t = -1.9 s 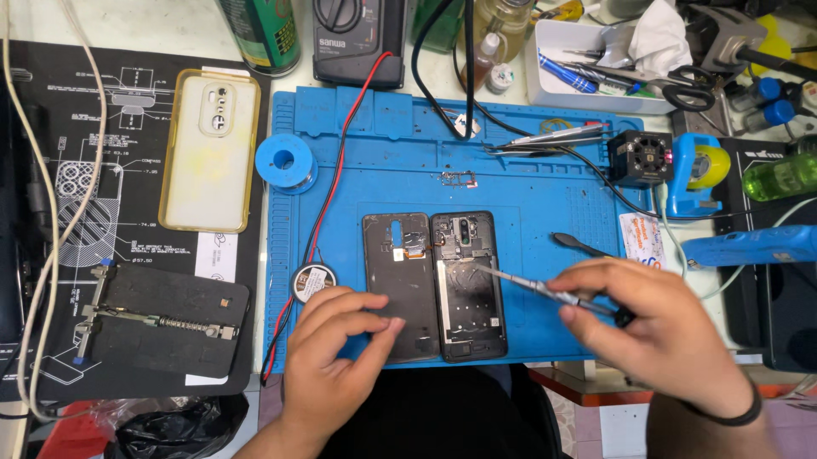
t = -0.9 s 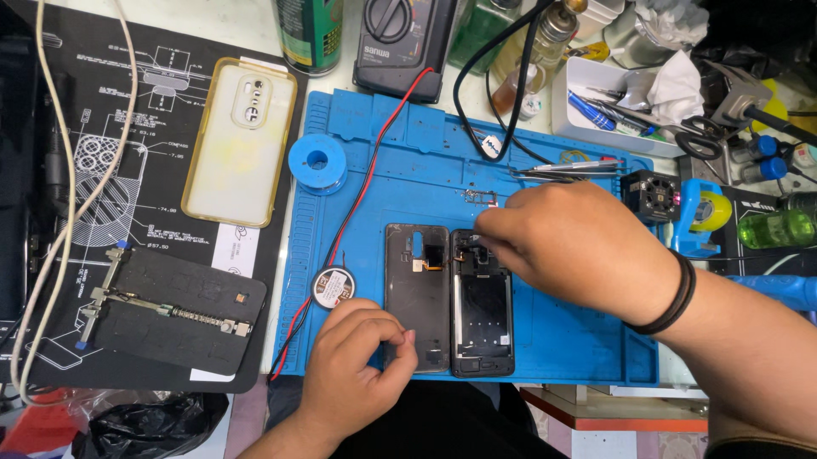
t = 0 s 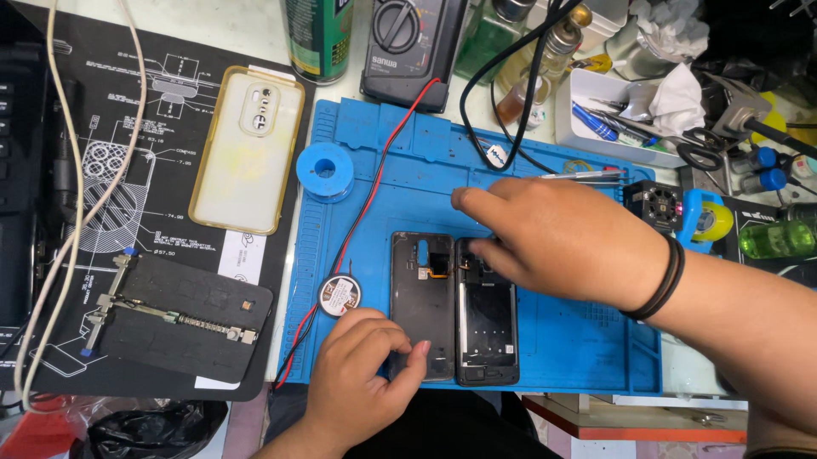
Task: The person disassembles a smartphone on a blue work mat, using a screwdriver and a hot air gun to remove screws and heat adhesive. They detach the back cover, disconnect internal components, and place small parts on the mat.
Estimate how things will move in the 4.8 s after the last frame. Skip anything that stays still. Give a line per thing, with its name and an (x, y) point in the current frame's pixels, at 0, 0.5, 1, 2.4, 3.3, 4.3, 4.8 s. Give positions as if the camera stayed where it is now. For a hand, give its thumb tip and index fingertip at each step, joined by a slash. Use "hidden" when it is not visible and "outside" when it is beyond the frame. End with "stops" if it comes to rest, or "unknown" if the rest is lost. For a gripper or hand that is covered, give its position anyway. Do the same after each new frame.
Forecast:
silver precision screwdriver: hidden hidden hidden (506, 303) (480, 337) stops
left hand: (422, 348)/(402, 351) (421, 348)/(399, 353) (421, 347)/(399, 352) (418, 317)/(373, 264) (407, 332)/(360, 287) (419, 345)/(378, 307) (407, 337)/(371, 290)
right hand: (480, 253)/(461, 207) (481, 243)/(491, 218) (484, 256)/(461, 222) (524, 317)/(530, 299) (497, 340)/(491, 330) (508, 338)/(499, 331) (513, 338)/(505, 331)

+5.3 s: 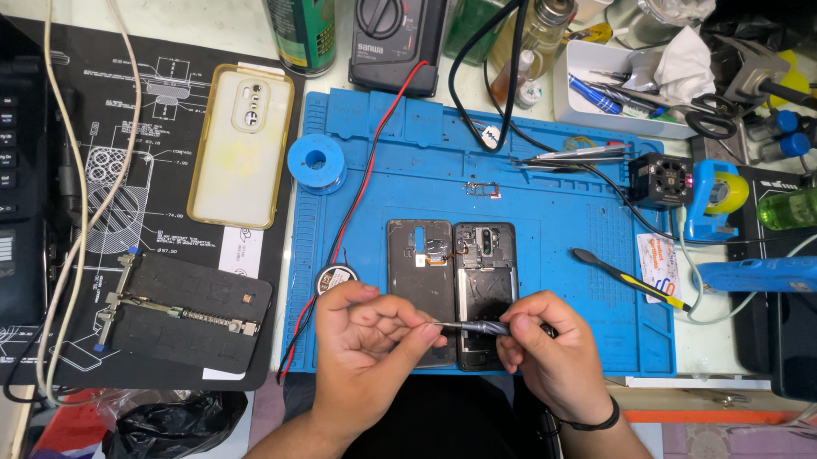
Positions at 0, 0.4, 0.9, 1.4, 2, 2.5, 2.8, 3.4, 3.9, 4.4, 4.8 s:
silver precision screwdriver: (494, 328) (495, 334) (508, 346) (532, 246) (501, 232) (503, 234) (504, 235) (504, 237) (533, 206) (527, 269) (511, 298)
left hand: (424, 335)/(380, 286) (427, 347)/(372, 271) (445, 371)/(415, 308) (438, 342)/(423, 318) (442, 340)/(424, 318) (441, 343)/(424, 321) (438, 344)/(424, 322) (438, 348)/(421, 326) (436, 348)/(422, 327) (433, 305)/(385, 241) (433, 314)/(389, 249)
right hand: (521, 321)/(511, 319) (518, 327)/(509, 324) (530, 341)/(520, 333) (552, 259)/(545, 239) (506, 240)/(514, 222) (510, 240)/(540, 226) (505, 247)/(527, 231) (510, 256)/(522, 234) (527, 214)/(541, 201) (538, 276)/(538, 263) (523, 310)/(522, 294)

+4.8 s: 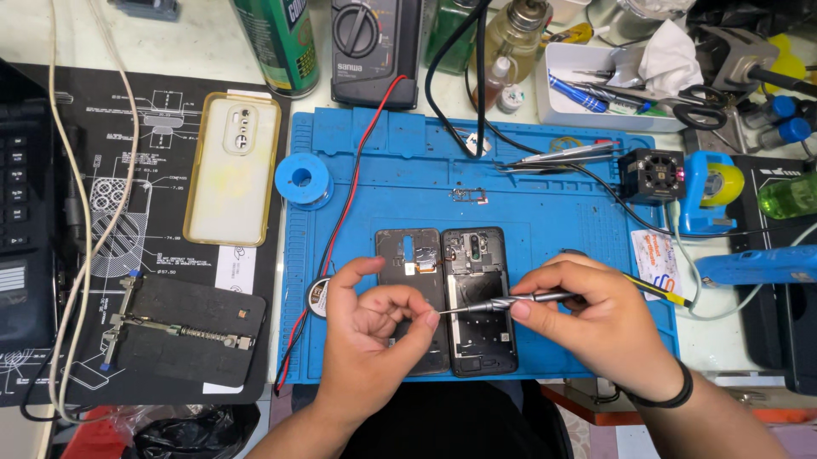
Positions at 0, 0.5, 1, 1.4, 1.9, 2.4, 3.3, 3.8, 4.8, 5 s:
silver precision screwdriver: (508, 302) (505, 327) (514, 355) (526, 275) (497, 267) hidden hidden (493, 259) (507, 200) (500, 195)
left hand: (429, 321)/(383, 259) (432, 339)/(387, 282) (458, 375)/(439, 334) (444, 360)/(410, 308) (438, 360)/(409, 325) (439, 361)/(412, 328) (437, 358)/(412, 328) stops
right hand: (521, 314)/(520, 297) (518, 334)/(515, 322) (536, 359)/(539, 346) (538, 293)/(550, 278) (509, 281)/(521, 268) (494, 279)/(496, 265) (489, 268)/(483, 236) (497, 269)/(502, 241) (500, 206)/(512, 197) (496, 202)/(506, 192)

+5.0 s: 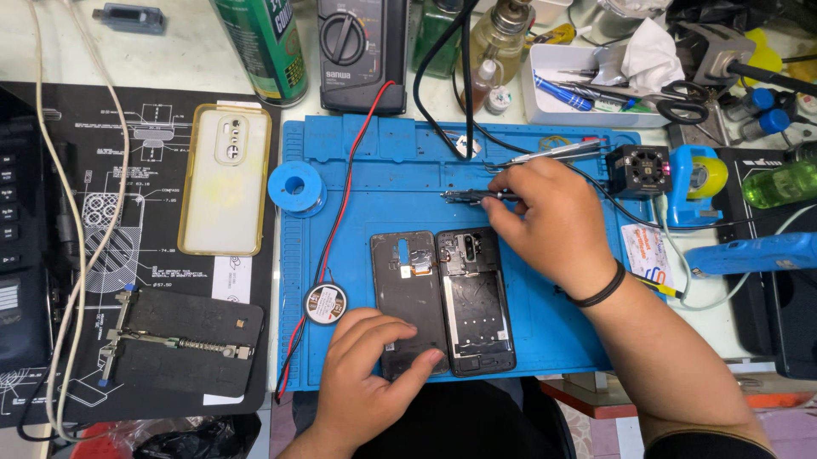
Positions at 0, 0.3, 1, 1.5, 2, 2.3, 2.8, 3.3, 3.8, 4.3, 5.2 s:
silver precision screwdriver: (492, 195) (507, 219) (489, 276) (494, 283) (500, 327) (504, 329) (551, 284) (498, 263) hidden hidden (475, 281)
left hand: (432, 356)/(409, 335) (417, 324)/(391, 297) (413, 311)/(401, 264) (409, 311)/(368, 243) (429, 357)/(347, 277) (433, 362)/(369, 284) (445, 375)/(367, 293) (441, 364)/(377, 293) (443, 362)/(388, 290) (438, 355)/(387, 290) (429, 346)/(354, 281)
right hand: (487, 202)/(497, 192) (507, 225)/(512, 212) (494, 282)/(495, 270) (508, 289)/(508, 278) (516, 330)/(514, 316) (516, 337)/(515, 320) (557, 295)/(567, 278) (509, 277)/(515, 259) (478, 280)/(464, 250) (470, 273)/(456, 247) (483, 299)/(498, 275)

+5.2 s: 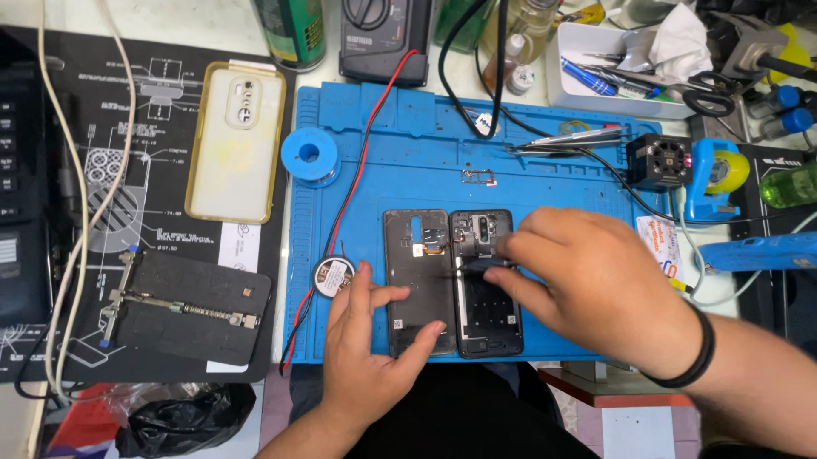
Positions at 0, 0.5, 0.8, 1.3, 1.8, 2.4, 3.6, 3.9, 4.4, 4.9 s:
silver precision screwdriver: (488, 264) (493, 278) (512, 300) (515, 321) (516, 327) (555, 248) (520, 251) (514, 255) (517, 265) (485, 280)
left hand: (435, 327)/(364, 258) (421, 326)/(357, 261) (435, 338)/(368, 250) (438, 340)/(386, 263) (449, 347)/(406, 272) (441, 337)/(378, 260) (439, 336)/(381, 265) (438, 335)/(382, 266) (434, 332)/(376, 267) (412, 321)/(364, 267)
right hand: (495, 282)/(512, 259) (508, 292)/(515, 271) (528, 307)/(527, 290) (522, 324)/(529, 317) (523, 329)/(526, 321) (561, 258)/(574, 245) (530, 251)/(552, 232) (531, 257)/(559, 243) (524, 285)/(537, 265) (493, 292)/(499, 274)

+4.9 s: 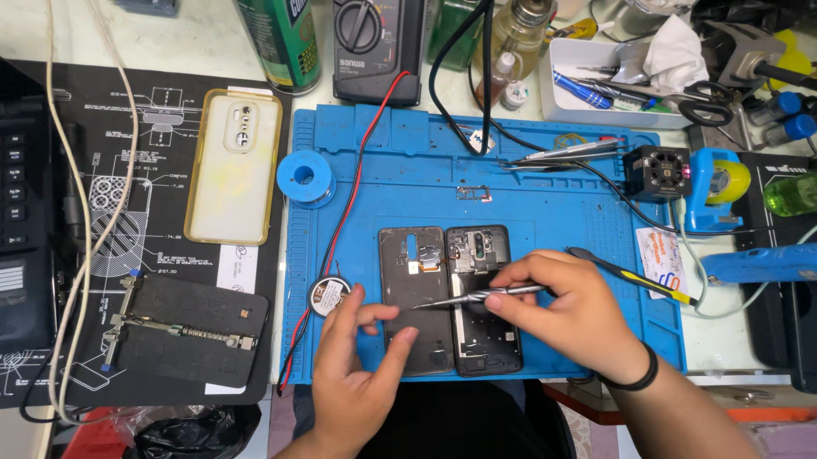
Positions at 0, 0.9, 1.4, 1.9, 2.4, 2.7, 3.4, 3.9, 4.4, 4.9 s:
silver precision screwdriver: (485, 295) (470, 352) (481, 354) (519, 223) (483, 226) (467, 225) hidden hidden hidden (530, 201)
left hand: (412, 338)/(363, 285) (413, 363)/(323, 295) (430, 369)/(331, 283) (367, 330)/(333, 277) (387, 336)/(344, 278) (410, 343)/(356, 280) (414, 343)/(361, 281) (406, 343)/(358, 282) (403, 340)/(372, 287) (406, 341)/(383, 299)
right hand: (493, 307)/(499, 289) (493, 351)/(482, 347) (508, 347)/(488, 353) (521, 232)/(535, 217) (492, 231)/(505, 214) (473, 224)/(475, 205) (470, 226)/(489, 199) (462, 229)/(477, 208) (472, 229)/(484, 213) (532, 213)/(546, 196)

